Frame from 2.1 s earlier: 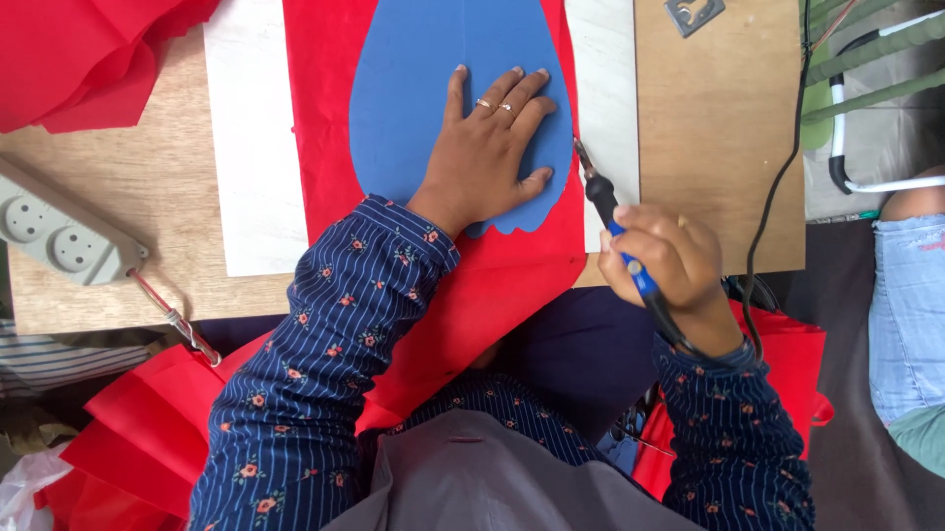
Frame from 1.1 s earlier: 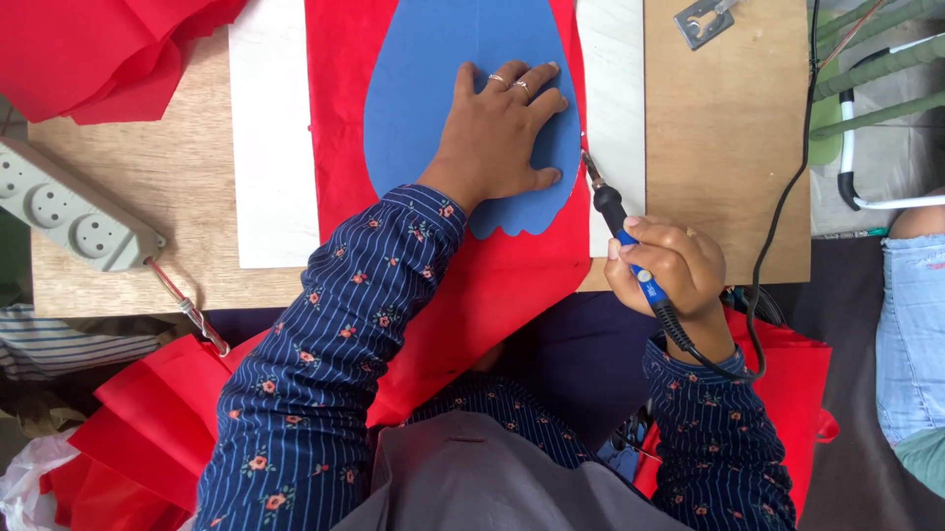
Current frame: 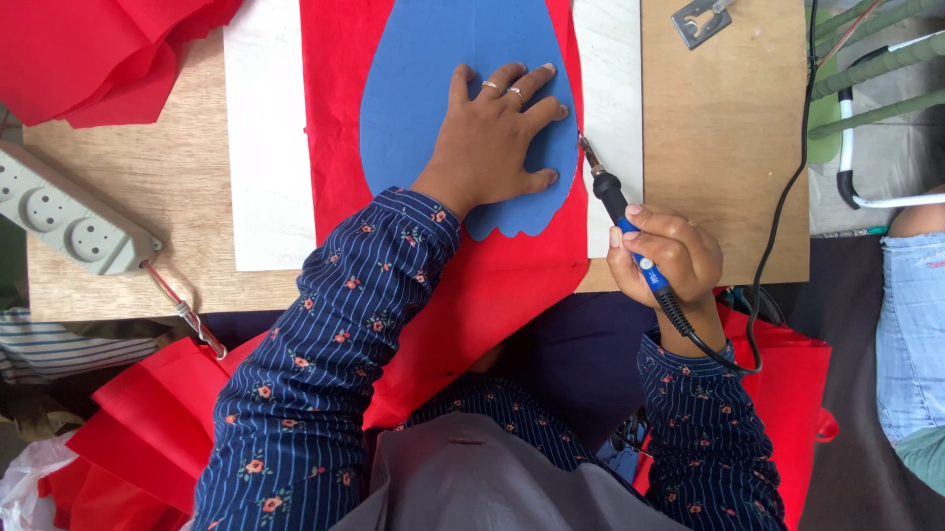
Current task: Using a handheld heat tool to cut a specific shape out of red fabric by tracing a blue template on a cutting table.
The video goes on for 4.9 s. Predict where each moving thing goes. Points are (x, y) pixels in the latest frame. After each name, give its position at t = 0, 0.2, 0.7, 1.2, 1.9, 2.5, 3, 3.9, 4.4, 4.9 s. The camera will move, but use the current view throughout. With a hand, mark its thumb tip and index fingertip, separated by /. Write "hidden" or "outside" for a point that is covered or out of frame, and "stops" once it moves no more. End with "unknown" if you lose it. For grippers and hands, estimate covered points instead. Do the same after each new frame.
blue and black soldering iron: (631, 236) (633, 233) (635, 230) (665, 224) (644, 32) (627, 10) (624, 19) (615, 35) (624, 45) (647, 94)
left hand: (554, 175)/(560, 111) (554, 175)/(560, 111) (553, 175)/(559, 111) (552, 176)/(556, 109) (552, 179)/(541, 36) stops
right hand: (614, 227)/(633, 241) (614, 225)/(636, 236) (616, 223)/(638, 235) (654, 210)/(669, 218) (620, 18)/(638, 23) outside (596, 2)/(617, 9) (590, 19)/(602, 29) (599, 30)/(615, 37) (622, 83)/(638, 90)

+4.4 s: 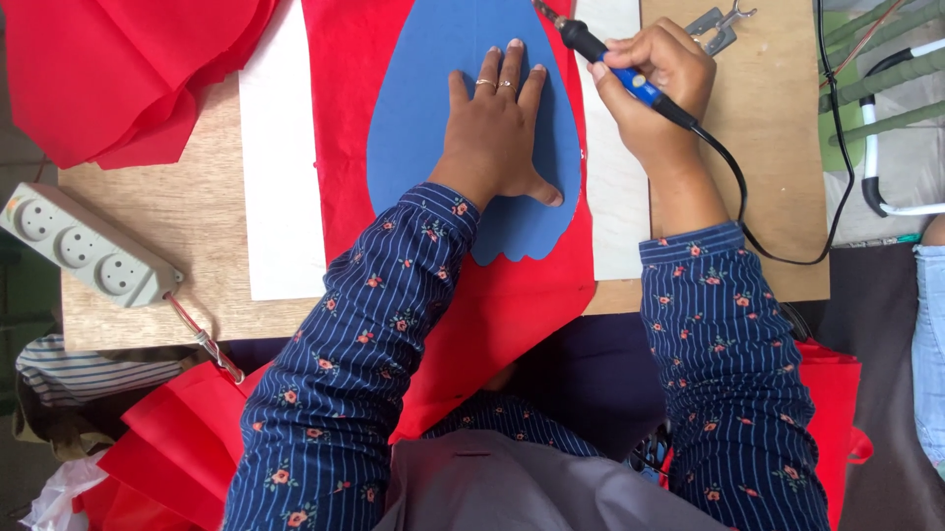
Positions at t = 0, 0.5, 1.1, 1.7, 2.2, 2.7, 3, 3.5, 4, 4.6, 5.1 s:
blue and black soldering iron: (619, 71) (645, 118) (634, 117) (635, 130) (644, 141) (645, 164) (633, 116) (639, 112) (657, 126) (665, 166) (673, 196)
left hand: (557, 204)/(542, 65) (555, 203)/(541, 64) (556, 203)/(541, 65) (554, 204)/(540, 66) (554, 205)/(545, 91) (554, 206)/(550, 106) (555, 206)/(550, 104) (554, 207)/(547, 106) (554, 206)/(550, 112) (558, 200)/(557, 126) (557, 203)/(558, 126)
right hand: (594, 58)/(609, 63) (619, 108)/(635, 114) (607, 106)/(624, 110) (611, 119)/(625, 128) (621, 129)/(637, 139) (625, 151)/(639, 163) (608, 103)/(620, 113) (611, 95)/(627, 104) (627, 109)/(645, 120) (635, 150)/(648, 161) (646, 178)/(659, 193)

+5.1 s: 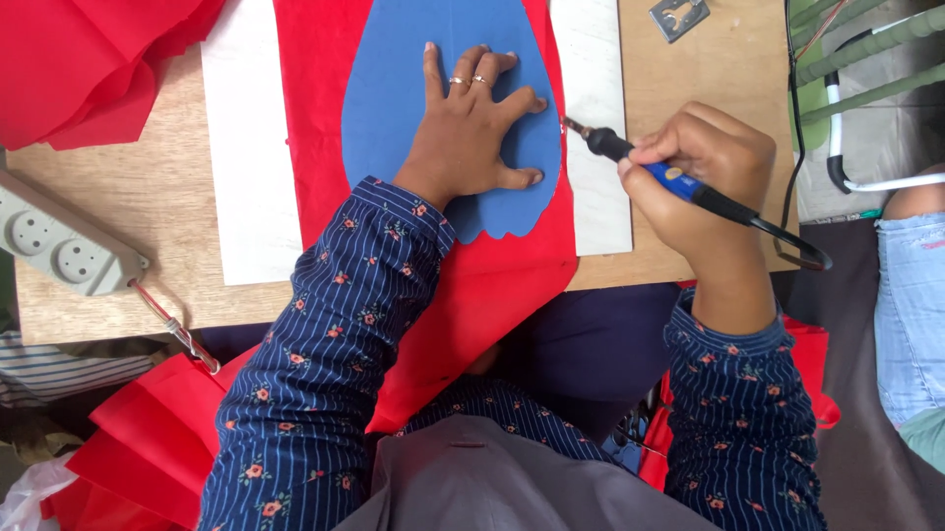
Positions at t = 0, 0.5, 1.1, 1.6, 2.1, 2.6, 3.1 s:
blue and black soldering iron: (654, 167) (652, 183) (622, 213) (618, 202) (614, 184) (612, 149) (604, 124)
left hand: (539, 181)/(538, 103) (540, 180)/(537, 103) (540, 182)/(536, 104) (541, 182)/(536, 103) (542, 182)/(537, 101) (544, 183)/(519, 72) (540, 183)/(519, 66)
right hand: (628, 150)/(641, 163) (626, 165)/(640, 181) (611, 194)/(616, 216) (605, 184)/(612, 203) (600, 162)/(608, 178) (594, 134)/(605, 149) (588, 107)/(595, 121)

